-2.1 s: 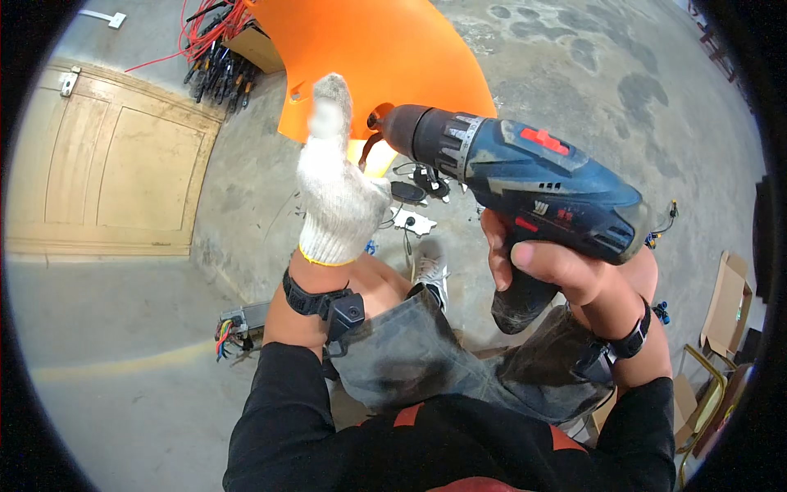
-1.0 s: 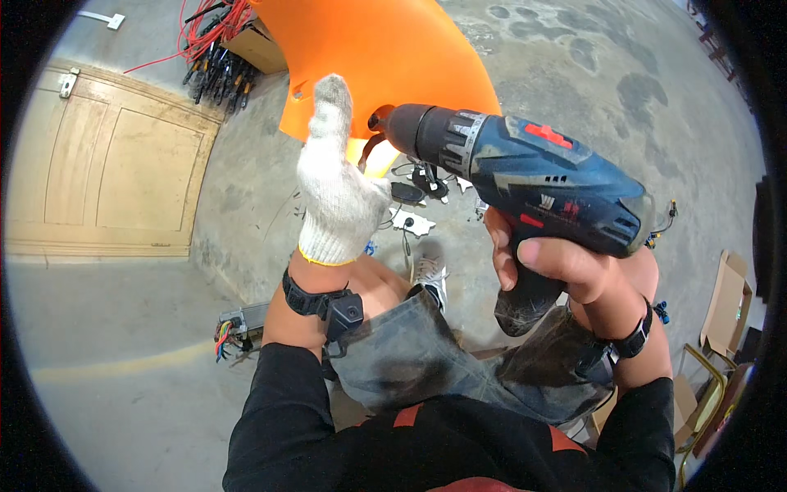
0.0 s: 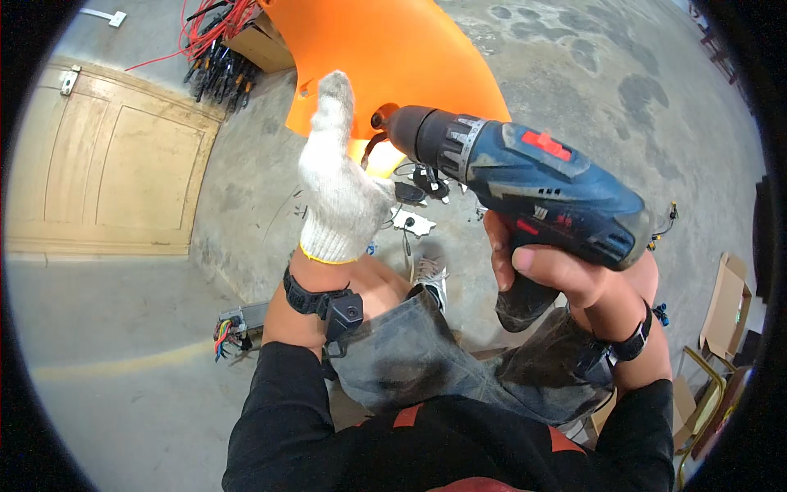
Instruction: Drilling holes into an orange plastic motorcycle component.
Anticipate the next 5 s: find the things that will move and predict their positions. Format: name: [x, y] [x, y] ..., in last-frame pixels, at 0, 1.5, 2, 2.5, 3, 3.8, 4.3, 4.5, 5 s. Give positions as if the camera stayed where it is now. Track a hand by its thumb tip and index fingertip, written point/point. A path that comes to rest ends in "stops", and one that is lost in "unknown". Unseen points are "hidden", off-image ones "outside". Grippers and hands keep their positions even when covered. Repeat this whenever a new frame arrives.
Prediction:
blue cordless drill: [535, 184] [522, 202] [505, 218] [511, 221] [511, 218] [517, 213] [519, 209] [512, 212] [521, 212]
left hand: [383, 104]/[342, 73] [349, 106]/[333, 73] [369, 106]/[332, 65] [341, 102]/[336, 68] [321, 95]/[340, 63] [369, 110]/[333, 79] [377, 115]/[336, 80] [320, 90]/[347, 64] [307, 85]/[349, 62]
right hand: [522, 255]/[494, 221] [499, 277]/[475, 223] [485, 291]/[484, 173] [492, 294]/[484, 185] [499, 291]/[487, 193] [508, 280]/[491, 197] [509, 275]/[488, 204] [507, 277]/[486, 210] [509, 277]/[487, 226]

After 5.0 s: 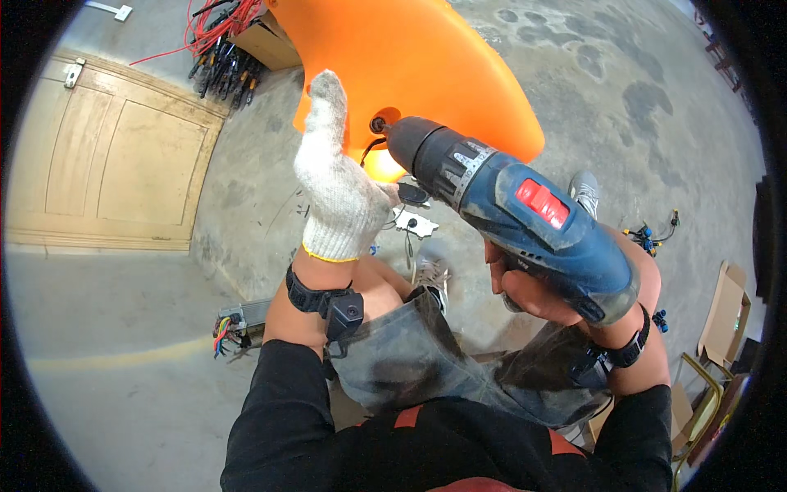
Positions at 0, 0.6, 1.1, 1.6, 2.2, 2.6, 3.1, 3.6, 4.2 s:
blue cordless drill: [526, 218] [536, 213] [545, 209] [542, 222] [550, 213] [549, 211] [533, 202] [556, 180] [552, 193]
left hand: [316, 84]/[357, 63] [312, 85]/[359, 65] [305, 85]/[354, 58] [288, 103]/[337, 71] [292, 98]/[351, 67] [304, 94]/[352, 63] [334, 75]/[365, 60] [321, 76]/[367, 55] [393, 138]/[343, 72]
right hand: [513, 282]/[492, 230] [509, 290]/[488, 243] [522, 288]/[493, 220] [516, 297]/[494, 234] [531, 290]/[504, 244] [534, 285]/[507, 243] [515, 275]/[493, 215] [556, 254]/[518, 178] [547, 266]/[511, 207]

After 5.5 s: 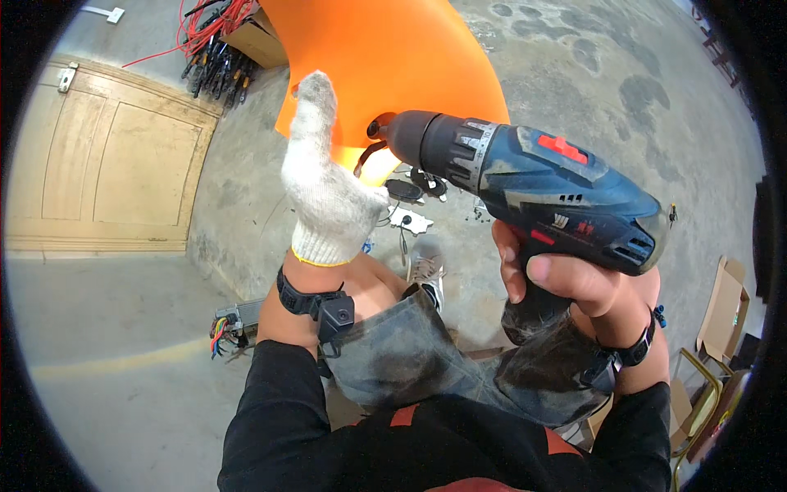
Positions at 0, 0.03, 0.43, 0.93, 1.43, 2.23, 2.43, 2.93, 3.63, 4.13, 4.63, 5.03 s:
blue cordless drill: [546, 191] [546, 190] [544, 194] [544, 194] [539, 198] [532, 207] stops
left hand: [352, 123]/[333, 71] [355, 123]/[333, 71] [379, 136]/[332, 73] [370, 132]/[328, 72] [377, 137]/[326, 73] [384, 136]/[327, 79] [385, 143]/[332, 80] [379, 127]/[348, 76] [387, 148]/[342, 79] [377, 139]/[344, 81] [384, 149]/[338, 81] [388, 147]/[341, 80]
right hand: [538, 266]/[507, 228] [538, 266]/[507, 229] [532, 268]/[508, 236] [532, 268]/[505, 237] [529, 271]/[502, 230] [515, 279]/[495, 239] [516, 277]/[496, 238] [507, 280]/[494, 244] [511, 278]/[492, 239] [510, 280]/[492, 244] [519, 279]/[495, 237] [516, 276]/[497, 238]

